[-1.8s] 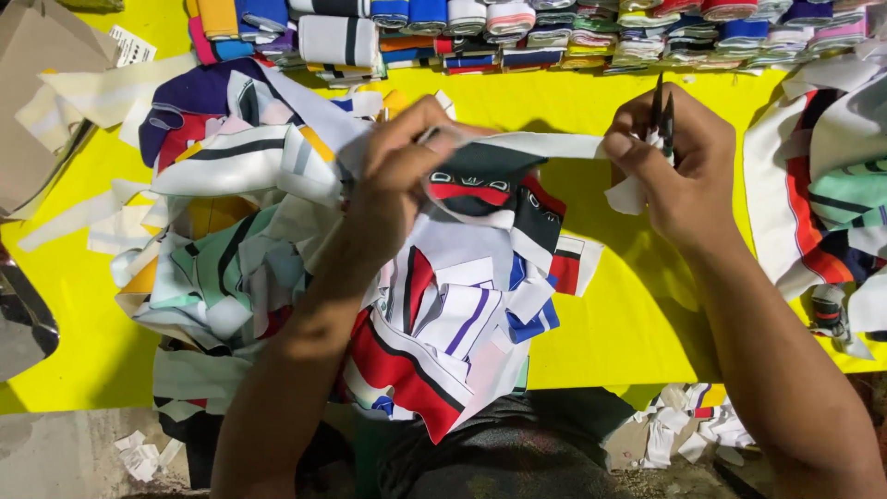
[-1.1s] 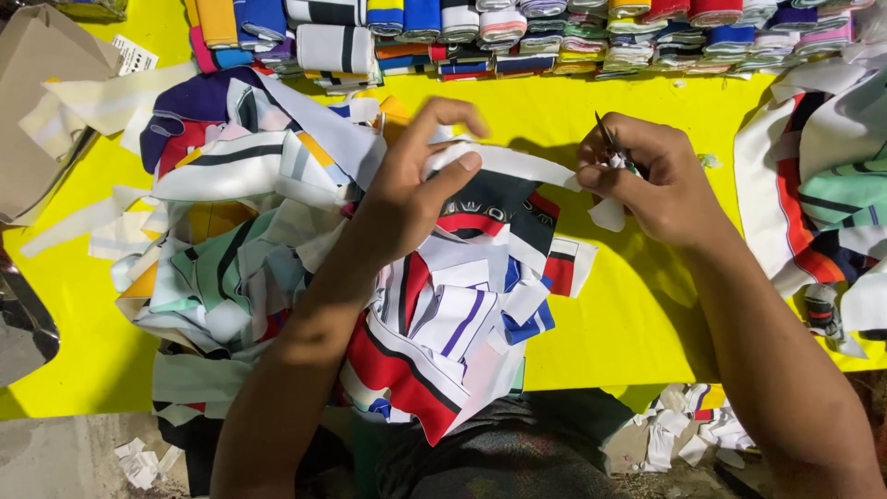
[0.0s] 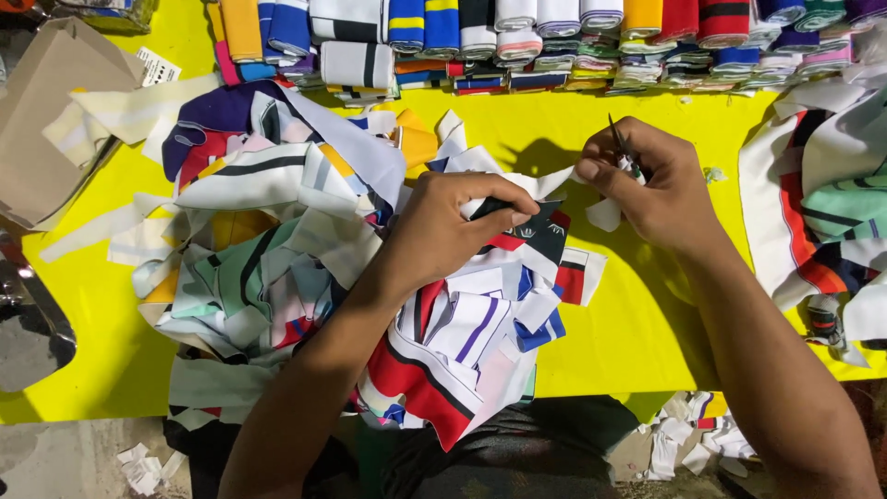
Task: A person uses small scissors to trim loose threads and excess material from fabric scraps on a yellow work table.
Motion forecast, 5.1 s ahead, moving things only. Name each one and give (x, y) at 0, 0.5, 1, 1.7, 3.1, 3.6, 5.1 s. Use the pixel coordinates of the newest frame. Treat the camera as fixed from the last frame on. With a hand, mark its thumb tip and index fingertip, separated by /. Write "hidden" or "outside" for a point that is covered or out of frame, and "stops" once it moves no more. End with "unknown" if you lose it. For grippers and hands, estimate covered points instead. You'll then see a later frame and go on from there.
small black thread scissors: (626, 150) (613, 169) (567, 195) (567, 190) (557, 191) stops
wad of white fabric trimmings: (607, 205) (622, 176) (602, 199) (602, 195) (595, 198) stops
left hand: (518, 211)/(536, 206) (526, 200)/(533, 182) (527, 199)/(536, 172) (531, 199)/(540, 171) (536, 201)/(547, 171) stops
right hand: (586, 165)/(588, 164) (611, 176)/(575, 148) (574, 206)/(559, 184) (576, 199)/(557, 187) (560, 198)/(542, 181) (561, 198)/(544, 179) (559, 198)/(536, 176)

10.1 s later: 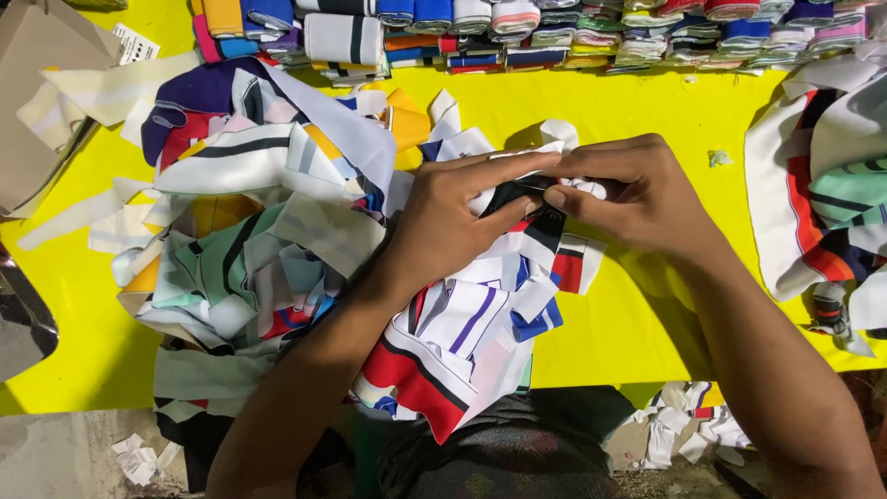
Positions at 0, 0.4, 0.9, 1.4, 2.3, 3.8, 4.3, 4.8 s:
small black thread scissors: (541, 183) (542, 183) (544, 182) (610, 150) (614, 137) (560, 177) stops
wad of white fabric trimmings: (586, 189) (587, 188) (590, 188) (612, 153) (634, 154) (600, 180) stops
left hand: (532, 200)/(555, 149) (534, 202)/(559, 149) (533, 200)/(552, 146) (521, 184)/(535, 123) (501, 157)/(516, 122) (521, 175)/(524, 149) (522, 175)/(529, 151) (527, 184)/(536, 159)
right hand: (546, 192)/(525, 171) (545, 189)/(523, 174) (548, 191)/(528, 175) (583, 168)/(566, 147) (587, 152)/(601, 146) (573, 192)/(558, 166) (573, 186)/(557, 161) (564, 189)/(547, 165)

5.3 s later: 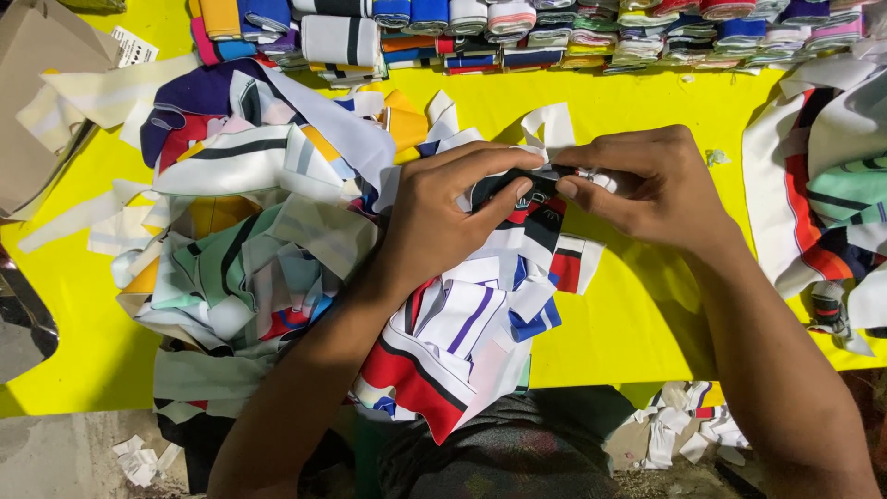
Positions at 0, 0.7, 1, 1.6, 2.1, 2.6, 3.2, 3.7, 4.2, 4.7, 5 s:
small black thread scissors: (557, 172) (558, 172) (555, 171) (556, 175) (558, 173) (559, 171) (579, 162) (604, 144) (591, 153) stops
black and red printed fabric piece with white edge: (516, 195) (516, 196) (514, 196) (515, 197) (516, 196) (520, 193) (525, 204) (528, 181) (526, 204) stops
wad of white fabric trimmings: (599, 180) (598, 180) (595, 181) (594, 185) (600, 184) (602, 179) (607, 178) (627, 165) (618, 173) stops
left hand: (530, 185)/(539, 156) (531, 185)/(539, 157) (531, 185)/(545, 156) (532, 188)/(546, 157) (529, 188)/(544, 154) (504, 162)/(536, 143) (530, 187)/(527, 136) (475, 140)/(483, 129) (524, 193)/(510, 180) (519, 180)/(550, 150) (524, 193)/(545, 166)
right hand: (560, 187)/(549, 163) (560, 186)/(546, 159) (560, 180)/(539, 160) (556, 181)/(536, 160) (562, 185)/(542, 162) (566, 177)/(549, 157) (550, 188)/(551, 169) (576, 177)/(585, 171) (566, 184)/(572, 175) stops

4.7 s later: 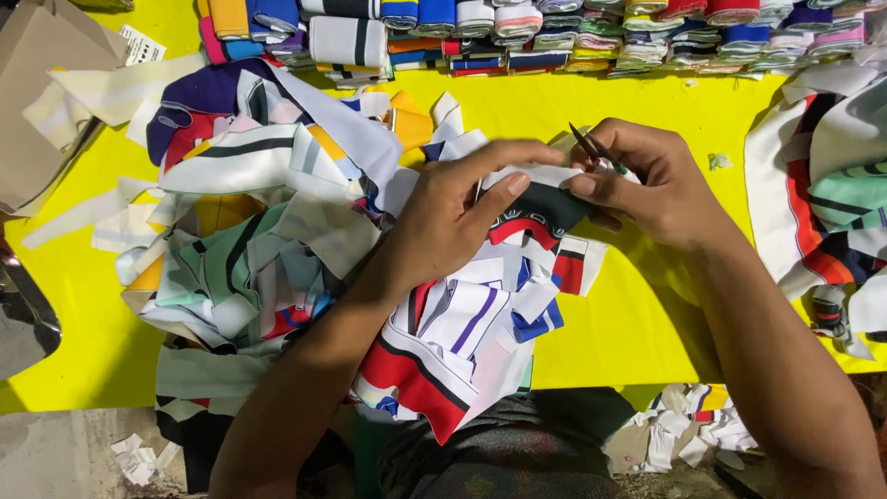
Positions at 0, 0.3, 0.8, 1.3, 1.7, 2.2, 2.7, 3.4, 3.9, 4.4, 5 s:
small black thread scissors: (595, 150) (593, 151) (583, 167) (568, 178) (566, 178) (562, 180) stops
wad of white fabric trimmings: (618, 172) (619, 174) (600, 168) (605, 181) (605, 181) (605, 184) (608, 184) (602, 187) stops
left hand: (525, 182)/(556, 153) (530, 196)/(550, 168) (531, 185)/(544, 162) (528, 184)/(537, 154) (530, 187)/(540, 161) (538, 193)/(548, 167) (536, 191)/(547, 165) (539, 199)/(551, 167) stops
right hand: (572, 179)/(576, 179) (571, 181)/(574, 177) (604, 174)/(568, 166) (583, 193)/(563, 175) (581, 193)/(562, 176) (571, 193)/(554, 175) (573, 195)/(555, 174) (567, 198)/(547, 175) (567, 200)/(545, 173) (564, 201)/(545, 175) (562, 192)/(538, 169)

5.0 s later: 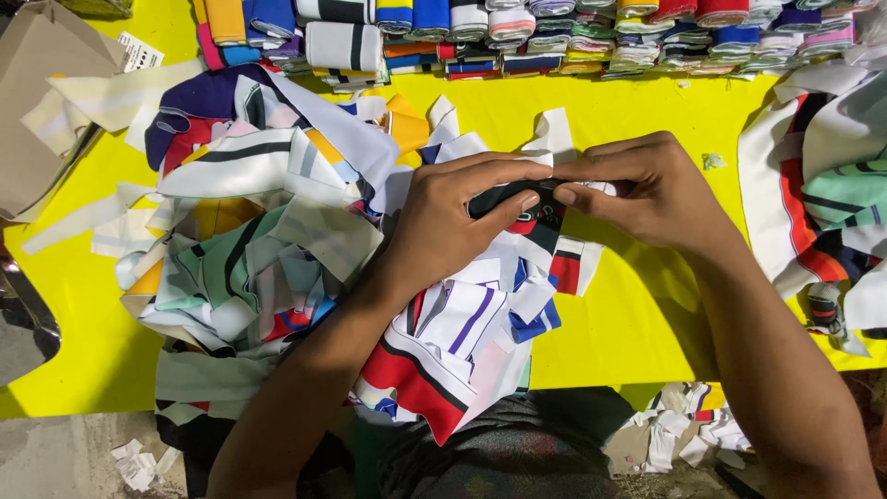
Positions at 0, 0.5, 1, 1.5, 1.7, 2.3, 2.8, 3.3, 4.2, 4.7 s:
right hand: (557, 192)/(533, 169) (557, 189)/(533, 169) (553, 191)/(529, 169) (550, 196)/(529, 171) (551, 195)/(527, 172) (551, 197)/(530, 173) (547, 199)/(526, 178) (554, 197)/(533, 175) (550, 208)/(533, 186) (554, 207)/(538, 185)

